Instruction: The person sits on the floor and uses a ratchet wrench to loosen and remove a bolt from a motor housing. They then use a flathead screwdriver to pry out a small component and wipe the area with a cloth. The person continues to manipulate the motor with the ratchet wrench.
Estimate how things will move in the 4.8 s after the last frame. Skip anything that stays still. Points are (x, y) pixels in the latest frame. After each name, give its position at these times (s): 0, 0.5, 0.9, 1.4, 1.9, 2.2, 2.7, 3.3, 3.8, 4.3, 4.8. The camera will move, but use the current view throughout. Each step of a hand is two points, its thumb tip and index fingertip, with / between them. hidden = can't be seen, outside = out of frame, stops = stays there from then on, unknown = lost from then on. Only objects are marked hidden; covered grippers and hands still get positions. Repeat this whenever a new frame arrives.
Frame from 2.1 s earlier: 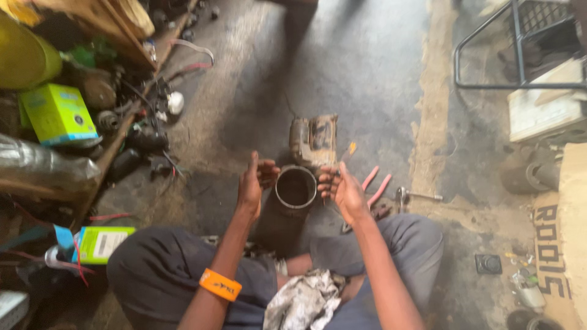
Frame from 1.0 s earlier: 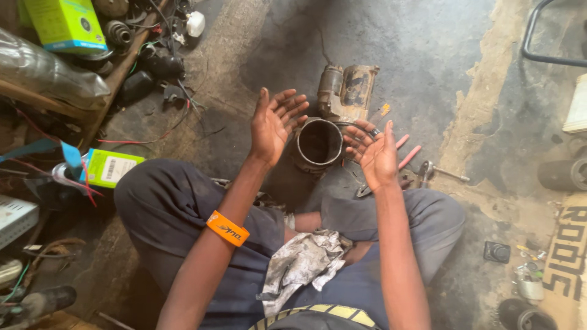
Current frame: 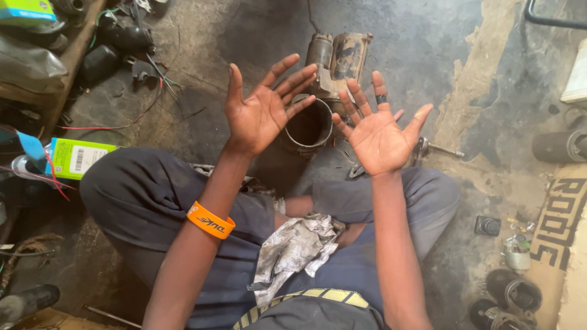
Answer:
dirty metal starter motor: (338, 62) (338, 62) (338, 62) (343, 76) (387, 42) (354, 88) (321, 104) (315, 103) (314, 101) (317, 101) (322, 101)
left hand: (229, 67)/(296, 56) (268, 74)/(302, 71) (300, 64)/(310, 56) (341, 69)/(319, 65) (373, 61)/(359, 7) (319, 116)/(323, 59) (296, 119)/(295, 84) (295, 121)/(291, 86) (294, 122)/(288, 83) (294, 121)/(287, 84) (298, 121)/(292, 79)
right hand: (433, 107)/(376, 74) (432, 107)/(376, 80) (434, 109)/(377, 91) (343, 84)/(357, 90) (375, 75)/(391, 57) (326, 116)/(355, 75) (303, 130)/(328, 90) (444, 188)/(475, 178) (421, 283)/(395, 280) (390, 307)/(392, 329) (421, 139)/(446, 128)

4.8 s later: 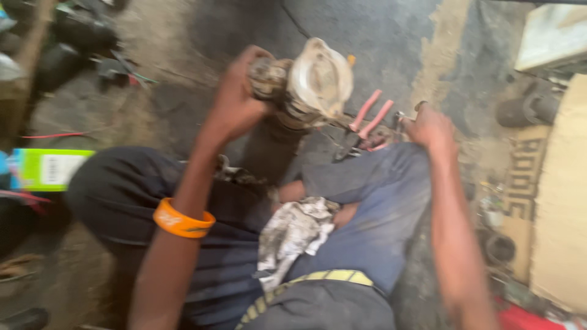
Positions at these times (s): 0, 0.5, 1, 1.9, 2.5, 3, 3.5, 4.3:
dirty metal starter motor: (305, 84) (315, 85) (303, 78) (303, 78) (303, 78) (303, 78) (303, 78) (326, 79)
ratchet wrench with extension and socket: (403, 121) (446, 74) (381, 151) (405, 103) (412, 110) (410, 104) (425, 57) (427, 87)
left hand: (283, 107)/(272, 65) (285, 96)/(279, 56) (350, 129)/(375, 100) (368, 123)/(370, 110) (374, 137)/(383, 124) (370, 133)/(367, 118) (371, 94)/(388, 72) (323, 108)/(328, 30)
right hand: (398, 117)/(419, 104) (440, 71)/(441, 58) (400, 157)/(382, 117) (421, 113)/(400, 89) (433, 121)/(406, 93) (425, 113)/(402, 89) (435, 81)/(421, 37) (412, 106)/(417, 87)

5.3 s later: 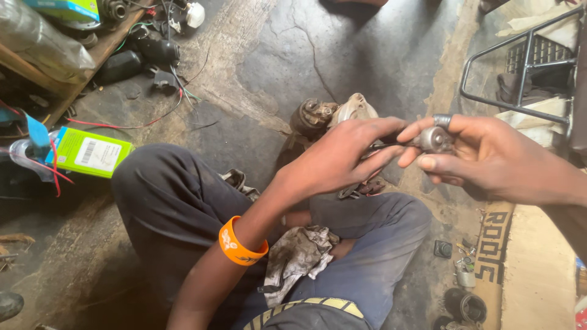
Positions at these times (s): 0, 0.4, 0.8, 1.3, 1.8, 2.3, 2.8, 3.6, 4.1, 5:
dirty metal starter motor: (338, 116) (338, 116) (338, 116) (338, 116) (338, 116) (338, 116) (344, 125) (340, 130) stops
ratchet wrench with extension and socket: (435, 140) (430, 144) (427, 139) (430, 138) (431, 142) (427, 140) (429, 138) (420, 139) (425, 144) (434, 150)
left hand: (392, 156)/(402, 130) (387, 155)/(399, 139) (388, 152)/(400, 134) (384, 156)/(402, 133) (388, 158)/(401, 135) (387, 158)/(399, 134) (322, 139)/(336, 99) (331, 154)/(330, 107) (321, 150)/(332, 104) (321, 160)/(332, 110)
right hand: (429, 159)/(402, 139) (447, 140)/(407, 133) (448, 136)/(412, 125) (454, 137)/(423, 121) (455, 143)/(419, 124) (434, 153)/(412, 128) (403, 141)/(404, 144) (397, 150)/(412, 142) (400, 155)/(411, 140) (421, 160)/(417, 148)

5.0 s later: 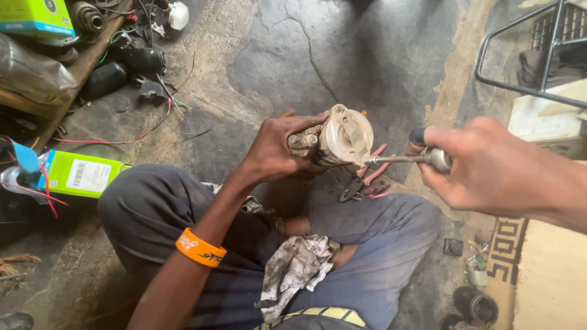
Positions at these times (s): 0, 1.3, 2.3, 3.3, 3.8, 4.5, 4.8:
dirty metal starter motor: (338, 138) (345, 142) (348, 139) (351, 138) (354, 138) (343, 136) (341, 136)
ratchet wrench with extension and socket: (437, 159) (468, 166) (474, 152) (453, 151) (484, 152) (455, 142) (407, 154)
left hand: (318, 166)/(327, 114) (322, 165)/(335, 118) (331, 164)/(337, 118) (337, 164)/(339, 119) (340, 159)/(341, 113) (324, 158)/(329, 117) (319, 160)/(327, 117)
right hand: (422, 171)/(419, 157) (439, 180)/(452, 169) (443, 174)/(449, 166) (470, 165)/(461, 156) (445, 179)/(442, 166) (415, 170)/(421, 161) (442, 162)/(428, 150)

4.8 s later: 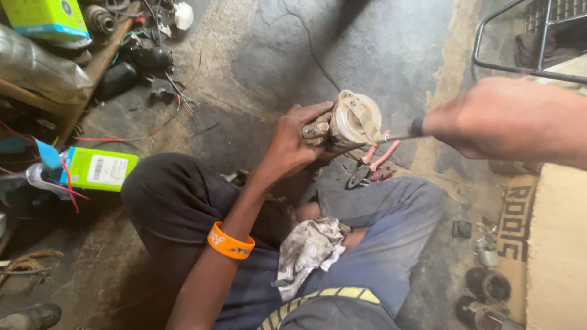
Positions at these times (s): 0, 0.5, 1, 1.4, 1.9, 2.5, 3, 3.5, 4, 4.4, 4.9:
dirty metal starter motor: (347, 120) (346, 121) (346, 121) (339, 108) stops
ratchet wrench with extension and socket: (411, 135) (451, 125) (431, 131) (434, 131) (431, 112) (421, 101) (426, 126) (422, 102) (430, 128) (435, 114) (431, 121)
left hand: (326, 146)/(331, 103) (325, 146)/(329, 105) (331, 150)/(324, 88) (392, 139)/(411, 108) (394, 141)/(384, 141) (393, 132)/(400, 120) (405, 140)/(415, 132) (402, 133)/(396, 127) (407, 139)/(405, 139) (403, 139)/(401, 134) (398, 140)/(393, 136)
right hand: (446, 140)/(431, 129) (421, 151)/(426, 144) (436, 150)/(423, 130) (409, 149)/(399, 128) (463, 134)/(450, 126) (443, 156)/(439, 141) (465, 176)/(460, 173) (464, 82)/(425, 75) (442, 186)/(441, 176) (478, 89)/(449, 86) (480, 146)/(452, 118)

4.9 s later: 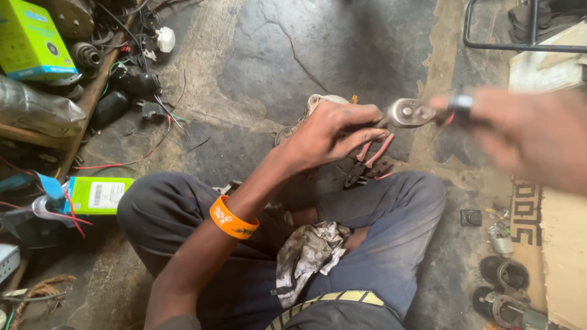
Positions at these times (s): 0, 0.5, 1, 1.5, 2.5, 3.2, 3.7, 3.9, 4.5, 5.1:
dirty metal starter motor: (315, 112) (315, 112) (315, 112) (315, 112) (335, 121) stops
ratchet wrench with extension and socket: (412, 114) (414, 119) (418, 95) (413, 119) (419, 123) (423, 130) (461, 101) (463, 114) (462, 119) (453, 115)
left hand: (379, 137)/(375, 133) (380, 136)/(379, 127) (381, 134)/(385, 121) (380, 139)/(380, 128) (324, 154)/(320, 110) (322, 155)/(316, 107) stops
right hand: (467, 133)/(435, 108) (445, 193)/(440, 159) (446, 68)/(419, 68) (407, 186)/(423, 99) (448, 115)/(429, 105) (461, 139)/(451, 118) (429, 127)/(436, 116) (465, 143)/(446, 120) (442, 153)/(430, 133) (461, 145)/(428, 112)

